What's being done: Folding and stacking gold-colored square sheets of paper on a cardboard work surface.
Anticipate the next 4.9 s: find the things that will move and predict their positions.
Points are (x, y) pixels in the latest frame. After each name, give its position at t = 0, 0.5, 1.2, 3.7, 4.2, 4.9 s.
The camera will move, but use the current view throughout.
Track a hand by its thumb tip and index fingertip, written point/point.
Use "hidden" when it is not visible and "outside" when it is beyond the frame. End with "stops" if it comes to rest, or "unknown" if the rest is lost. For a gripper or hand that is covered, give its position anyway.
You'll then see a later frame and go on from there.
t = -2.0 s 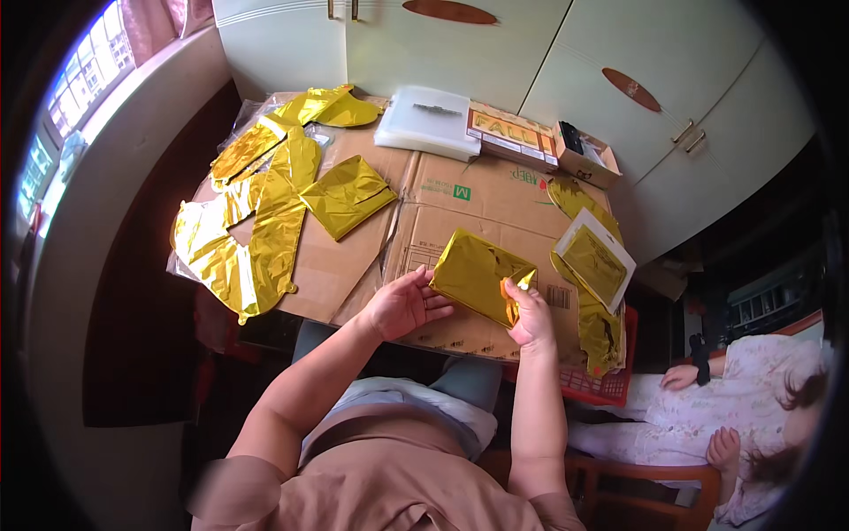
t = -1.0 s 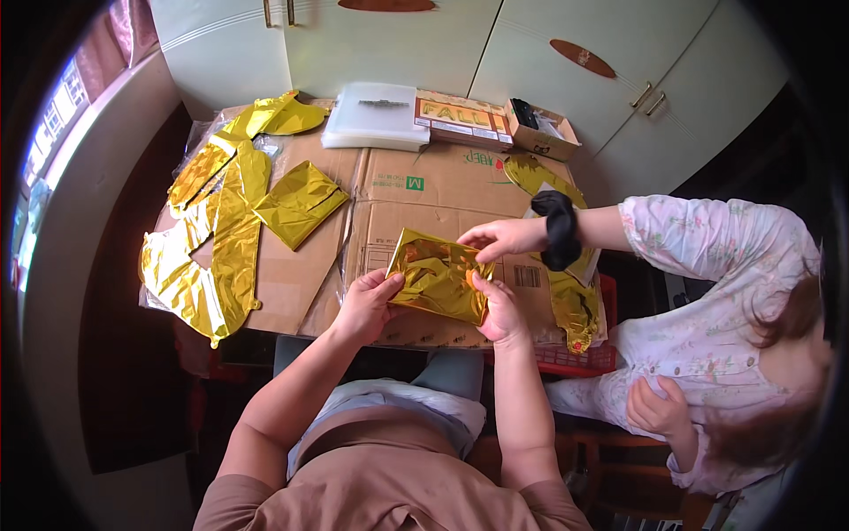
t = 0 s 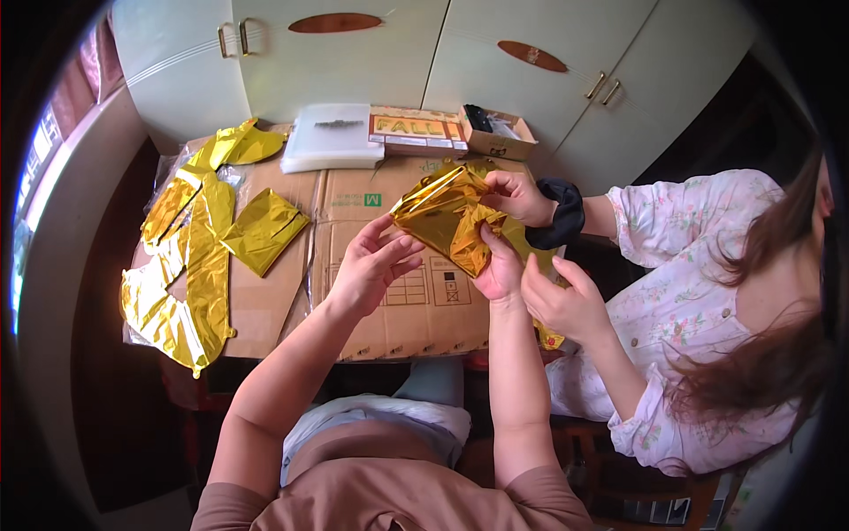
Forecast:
folded gold foil balloon: (448, 216) (487, 234) stops
left hand: (403, 238)/(400, 212) (378, 282)/(380, 267) (368, 305)/(374, 292) (370, 312)/(376, 298) stops
right hand: (486, 225)/(471, 207) (454, 277)/(450, 263) (419, 327)/(414, 318) stops

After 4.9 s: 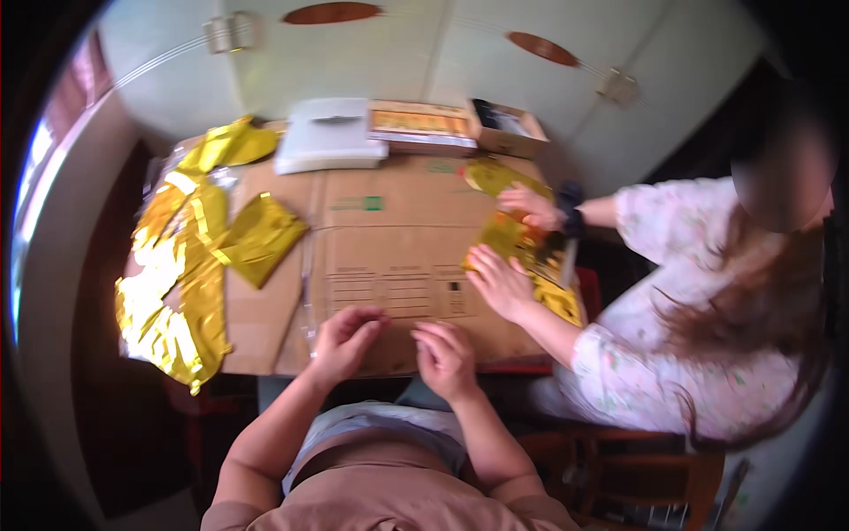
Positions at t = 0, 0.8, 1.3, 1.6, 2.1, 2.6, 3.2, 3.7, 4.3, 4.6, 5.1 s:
folded gold foil balloon: (260, 239) (268, 231) (266, 251) (274, 244) (274, 265) (304, 299) (362, 303) (393, 354) (396, 364) stops
left hand: (377, 323)/(383, 311) (277, 261)/(257, 231) (280, 276)/(261, 242) (262, 247)/(246, 216) (265, 248)/(269, 237) (292, 263)/(305, 257) (333, 291)/(337, 275) (362, 378)/(369, 373) (369, 391)/(375, 384) stops
right hand: (424, 343)/(420, 333) (310, 233)/(309, 211) (279, 245)/(283, 210) (298, 231)/(304, 201) (297, 240)/(298, 219) (330, 281)/(326, 252) (393, 288)/(398, 281) (429, 353)/(450, 324) (433, 382)/(431, 376) stops

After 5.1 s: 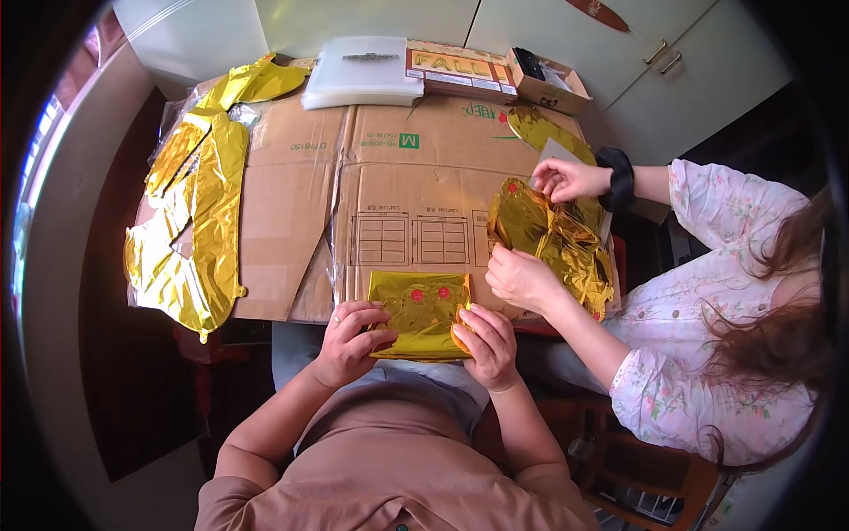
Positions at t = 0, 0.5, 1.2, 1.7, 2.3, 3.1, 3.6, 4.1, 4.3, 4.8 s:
left hand: (389, 341)/(394, 332) (387, 337)/(394, 327) (384, 333)/(388, 314) (389, 342)/(391, 332) (382, 335)/(386, 326) (381, 334)/(383, 325) stops

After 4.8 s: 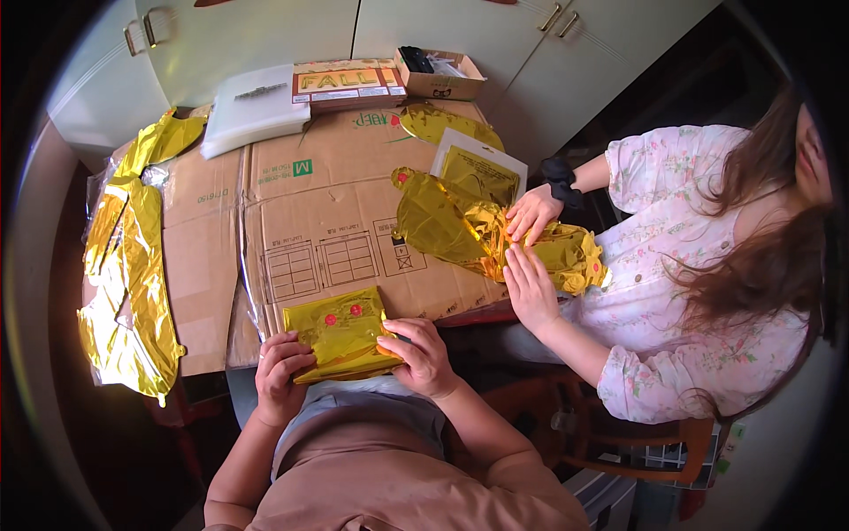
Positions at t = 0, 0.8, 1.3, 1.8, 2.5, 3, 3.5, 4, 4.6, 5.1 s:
right hand: (390, 350)/(382, 338) (393, 349)/(383, 335) (399, 349)/(391, 333) (400, 353)/(387, 333) (398, 355)/(386, 335) (394, 355)/(383, 337) (396, 357)/(382, 336) (394, 358)/(381, 337) (394, 359)/(384, 341) (401, 364)/(385, 342)

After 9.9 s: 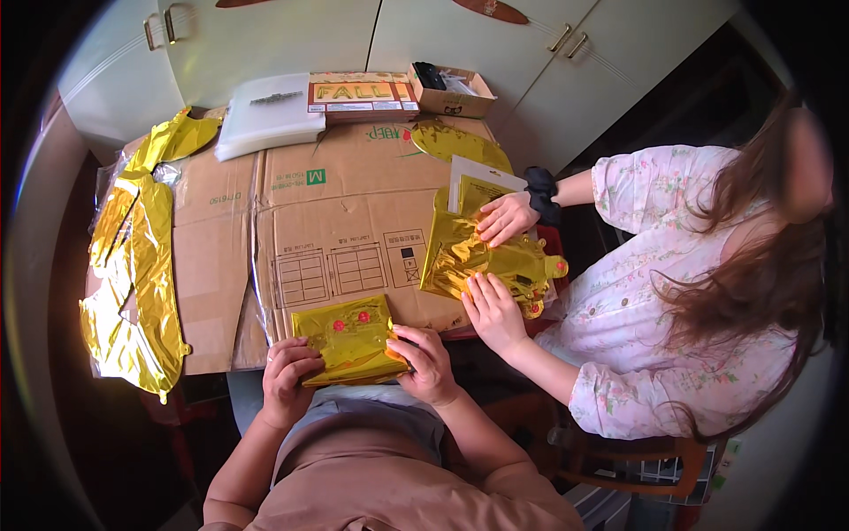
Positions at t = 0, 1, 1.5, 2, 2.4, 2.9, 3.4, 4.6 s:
left hand: (321, 370)/(318, 361) (321, 370)/(318, 360) (321, 370)/(318, 360) (321, 370)/(318, 361) (321, 372)/(322, 361) (320, 371)/(323, 361) (320, 374)/(322, 367) (301, 321)/(312, 320)

